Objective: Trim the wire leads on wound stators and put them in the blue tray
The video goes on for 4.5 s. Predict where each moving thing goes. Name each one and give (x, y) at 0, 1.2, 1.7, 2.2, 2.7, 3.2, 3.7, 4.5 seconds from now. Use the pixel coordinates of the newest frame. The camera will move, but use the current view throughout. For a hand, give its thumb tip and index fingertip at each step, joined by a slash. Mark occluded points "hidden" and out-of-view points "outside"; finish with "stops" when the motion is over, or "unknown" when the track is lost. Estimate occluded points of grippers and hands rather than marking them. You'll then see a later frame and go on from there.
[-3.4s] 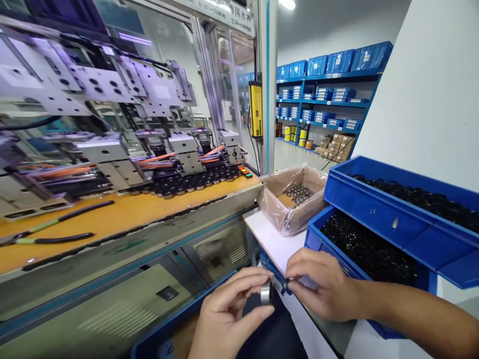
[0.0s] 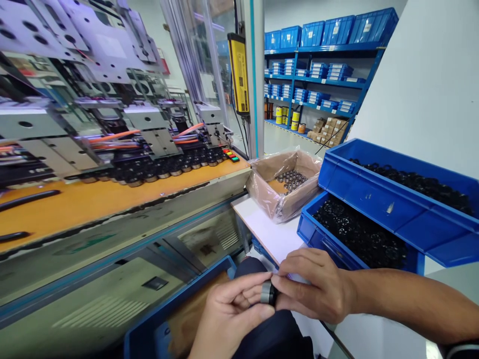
silver metal stator core: (266, 292) (246, 281) (242, 269) (241, 271) (263, 273) (261, 285) (269, 289) outside
black plastic end cap: (272, 293) (243, 281) (236, 270) (236, 271) (258, 274) (256, 286) (266, 291) outside
black plastic end cap: hidden hidden hidden hidden (274, 272) (269, 284) (275, 286) outside
left hand: (273, 313)/(270, 278) (262, 293)/(250, 272) (255, 281)/(250, 261) (251, 279)/(246, 256) (272, 289)/(268, 262) (273, 297)/(263, 269) (281, 300)/(271, 272) outside/(209, 352)

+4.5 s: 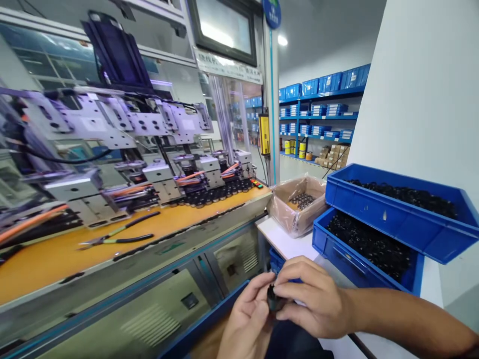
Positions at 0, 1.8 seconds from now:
wire cutters with black and yellow handles: (116, 234) (128, 245)
left hand: (256, 300)/(268, 279) (68, 249)/(93, 263)
right hand: (279, 313)/(273, 298) (128, 234)/(120, 222)

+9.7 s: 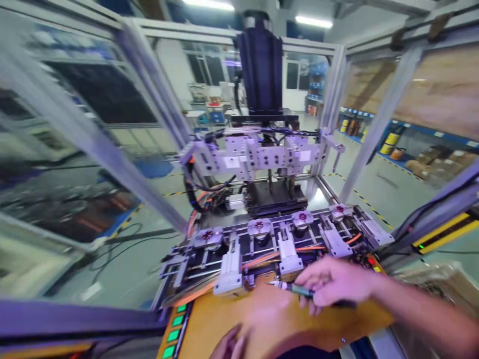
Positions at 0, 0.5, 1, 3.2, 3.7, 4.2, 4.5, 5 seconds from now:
wire cutters with black and yellow handles: (299, 290) (278, 310) stops
copper-wound stator: (208, 236) (208, 236) (208, 236) hidden hidden (220, 346) stops
copper-wound stator: (302, 217) (302, 217) (302, 217) (302, 217) (301, 215) (304, 212) (236, 304) (226, 326)
copper-wound stator: (341, 210) (341, 210) (341, 210) (341, 210) (337, 209) (333, 236) (329, 261) (236, 325)
right hand: (308, 306)/(290, 296) (290, 329)/(290, 327) (286, 254)/(283, 252) (321, 262)/(313, 256) (332, 212)/(331, 205) unknown

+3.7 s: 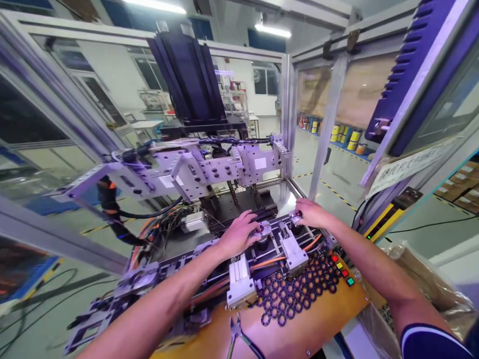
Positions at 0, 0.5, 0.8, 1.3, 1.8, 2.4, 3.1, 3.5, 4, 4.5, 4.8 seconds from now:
copper-wound stator: (260, 227) (259, 226) outside outside stops
copper-wound stator: (298, 214) (290, 246) (281, 277) outside stops
unwound stator with black caps: hidden hidden hidden hidden (269, 317) outside (138, 290) (141, 270) (142, 273) (137, 272) (136, 277)
left hand: (260, 237)/(259, 231) (262, 235)/(260, 230) outside outside outside outside outside outside outside outside outside

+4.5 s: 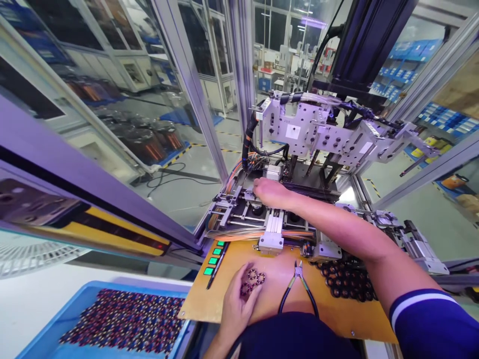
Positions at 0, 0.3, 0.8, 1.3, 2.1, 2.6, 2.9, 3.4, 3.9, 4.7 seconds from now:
unwound stator with black caps: hidden hidden hidden (345, 298) (298, 313) (302, 198) (301, 199) (303, 200) (306, 204) (306, 204)
left hand: (257, 284)/(249, 265) (256, 285)/(248, 267) (263, 213)/(259, 196) (267, 222)/(267, 199) (305, 328)/(310, 308) (236, 292)/(228, 272) (242, 286)/(233, 268) (238, 288)/(231, 268) (237, 277)/(236, 253) (323, 235)/(316, 204)
right hand: (260, 196)/(259, 198) (268, 200)/(258, 199) (347, 289)/(337, 277) (346, 307)/(339, 297) (310, 337)/(304, 330) (308, 202)/(303, 204) (305, 203)/(301, 205) (308, 204)/(301, 206) (348, 226)/(332, 208) (353, 307)/(346, 291)

